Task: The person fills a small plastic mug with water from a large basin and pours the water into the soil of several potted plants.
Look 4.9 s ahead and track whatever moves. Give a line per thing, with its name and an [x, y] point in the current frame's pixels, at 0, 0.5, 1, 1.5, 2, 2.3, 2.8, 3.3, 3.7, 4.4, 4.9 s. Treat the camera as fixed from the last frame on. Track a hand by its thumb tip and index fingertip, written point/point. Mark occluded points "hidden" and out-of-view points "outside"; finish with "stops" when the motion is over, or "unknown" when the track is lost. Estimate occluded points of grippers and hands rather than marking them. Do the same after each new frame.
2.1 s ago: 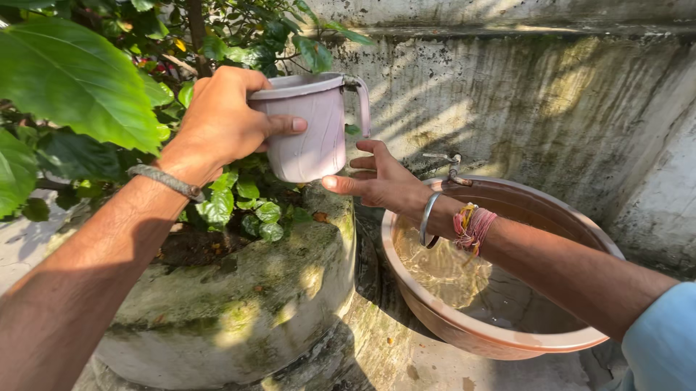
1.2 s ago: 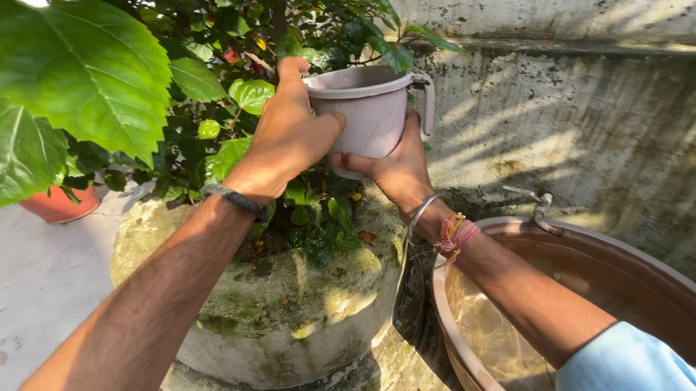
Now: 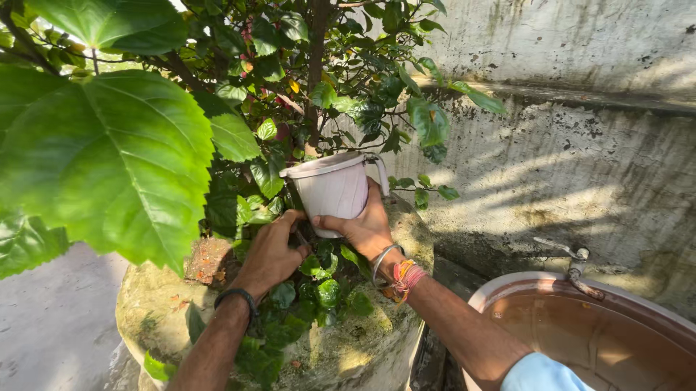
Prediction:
pale pink plastic mug: [332, 192] [320, 186] [312, 181] [308, 172] [308, 168] [307, 164] [306, 160] [302, 157] [292, 156] [262, 160] [262, 153]
left hand: [312, 250]/[303, 216] [332, 230]/[291, 186] [322, 227]/[279, 177] [316, 219]/[282, 173] [315, 213]/[278, 168] [314, 207]/[282, 164] [315, 205]/[279, 164] [301, 203]/[280, 164] [292, 201]/[272, 166] [265, 201]/[236, 175] [259, 200]/[243, 200]
right hand: [318, 222]/[361, 178] [302, 211]/[346, 173] [306, 210]/[333, 172] [307, 206]/[331, 161] [307, 198]/[340, 158] [308, 194]/[330, 154] [307, 190]/[337, 152] [310, 192]/[339, 154] [301, 190]/[327, 152] [274, 187]/[291, 153] [266, 201]/[299, 148]

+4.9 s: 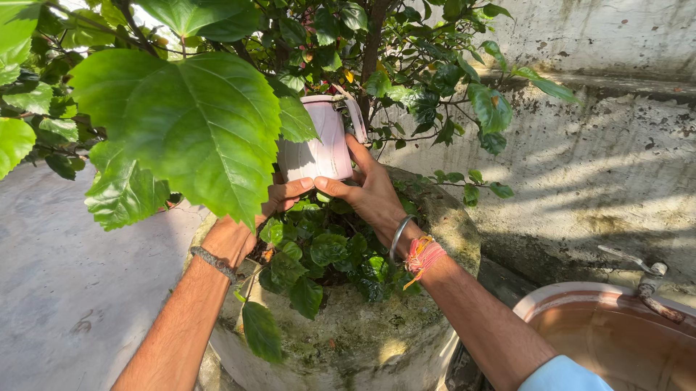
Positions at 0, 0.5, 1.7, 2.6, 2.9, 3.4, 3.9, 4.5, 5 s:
pale pink plastic mug: [314, 139] [308, 145] [323, 140] [322, 142] [324, 146] [348, 123] [406, 133] [444, 194] [459, 177]
left hand: [309, 183]/[295, 183] [315, 183]/[286, 205] [315, 177]/[303, 164] [318, 178]/[308, 167] [320, 180]/[308, 170] [329, 156]/[305, 148] [370, 153]/[366, 139] [369, 266]/[369, 233] [386, 203]/[373, 183]
right hand: [316, 185]/[348, 136] [316, 182]/[342, 140] [325, 175]/[355, 138] [325, 174]/[356, 141] [326, 176]/[357, 142] [347, 165]/[375, 116] [382, 172]/[438, 117] [427, 222]/[476, 185] [450, 199]/[485, 162]

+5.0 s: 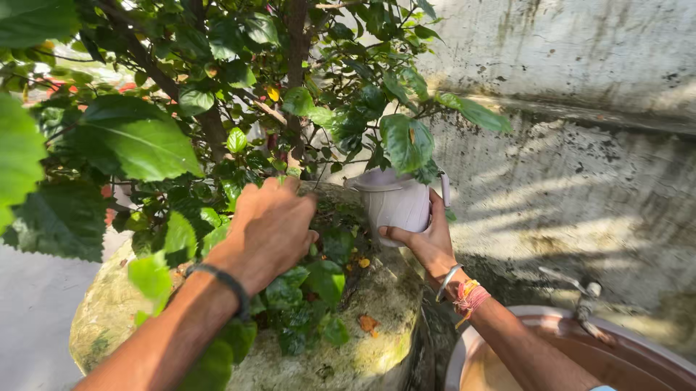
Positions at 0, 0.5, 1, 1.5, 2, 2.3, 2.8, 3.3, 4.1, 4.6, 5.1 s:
pale pink plastic mug: [395, 205] [370, 181] [335, 187] [330, 186] [337, 192] [340, 197] [308, 202] [272, 208] [273, 207] [337, 201] [501, 249]
left hand: [309, 240]/[295, 217] [309, 242]/[296, 244] [298, 223]/[300, 228] [281, 221]/[284, 208] [271, 219]/[272, 211] [259, 217]/[262, 214] [271, 213]/[274, 221] [249, 214]/[251, 220] [248, 206]/[241, 212] [316, 209]/[279, 183] [477, 269]/[458, 247]
right hand: [383, 231]/[422, 189] [368, 203]/[388, 191] [333, 218]/[363, 175] [328, 214]/[359, 169] [333, 218]/[362, 175] [338, 229]/[365, 187] [288, 231]/[341, 185] [273, 243]/[298, 195] [261, 239]/[293, 198] [336, 236]/[372, 191] [500, 299]/[542, 249]

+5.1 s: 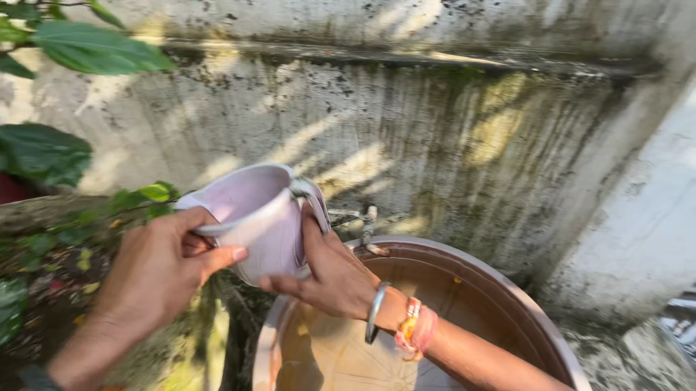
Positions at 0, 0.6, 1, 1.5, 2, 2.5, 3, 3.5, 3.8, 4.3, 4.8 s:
pale pink plastic mug: [256, 223] [391, 286] [412, 309] [441, 303] [398, 312] [299, 218] [202, 118] outside outside hidden hidden
left hand: [238, 256]/[213, 237] [374, 322]/[366, 307] [344, 352]/[334, 319] [319, 364]/[318, 334] [290, 308]/[294, 309] [264, 257]/[235, 176] [193, 154]/[180, 144] [220, 62]/[223, 52] outside unknown
right hand: [261, 284]/[297, 206] [421, 323]/[426, 290] [428, 342]/[430, 316] [430, 338]/[435, 325] [405, 346]/[415, 321] [304, 247]/[326, 225] [211, 145]/[234, 124] [290, 17]/outside outside unknown

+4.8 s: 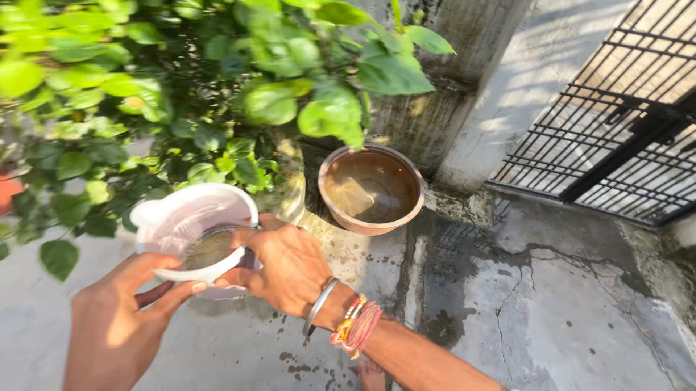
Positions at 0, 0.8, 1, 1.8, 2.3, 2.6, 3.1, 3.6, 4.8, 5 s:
pale pink plastic mug: [199, 237] hidden hidden outside outside outside outside outside outside outside

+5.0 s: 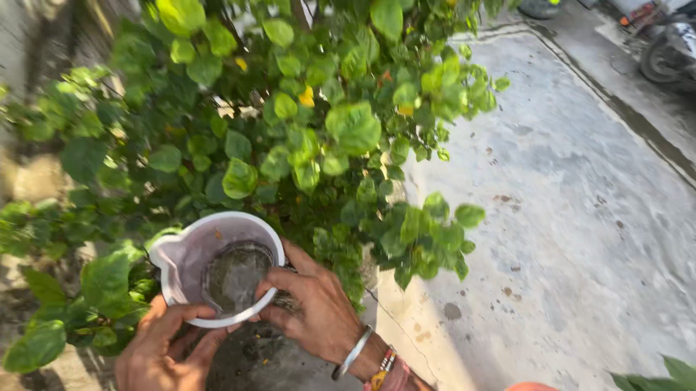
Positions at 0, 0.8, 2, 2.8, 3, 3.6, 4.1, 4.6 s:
pale pink plastic mug: [222, 270] [276, 267] [274, 243] [277, 242] [276, 241] [275, 240] [275, 239] [279, 244]
left hand: [221, 330]/[209, 315] [269, 291]/[264, 283] [265, 259]/[262, 252] [267, 250]/[239, 229] [267, 249]/[247, 230] unknown
right hand: [261, 318]/[264, 295] [289, 297]/[294, 268] [289, 265]/[301, 246] [288, 266]/[300, 231] [286, 265]/[300, 231] [283, 263]/[295, 232] [283, 266]/[296, 232] [285, 270]/[298, 233]

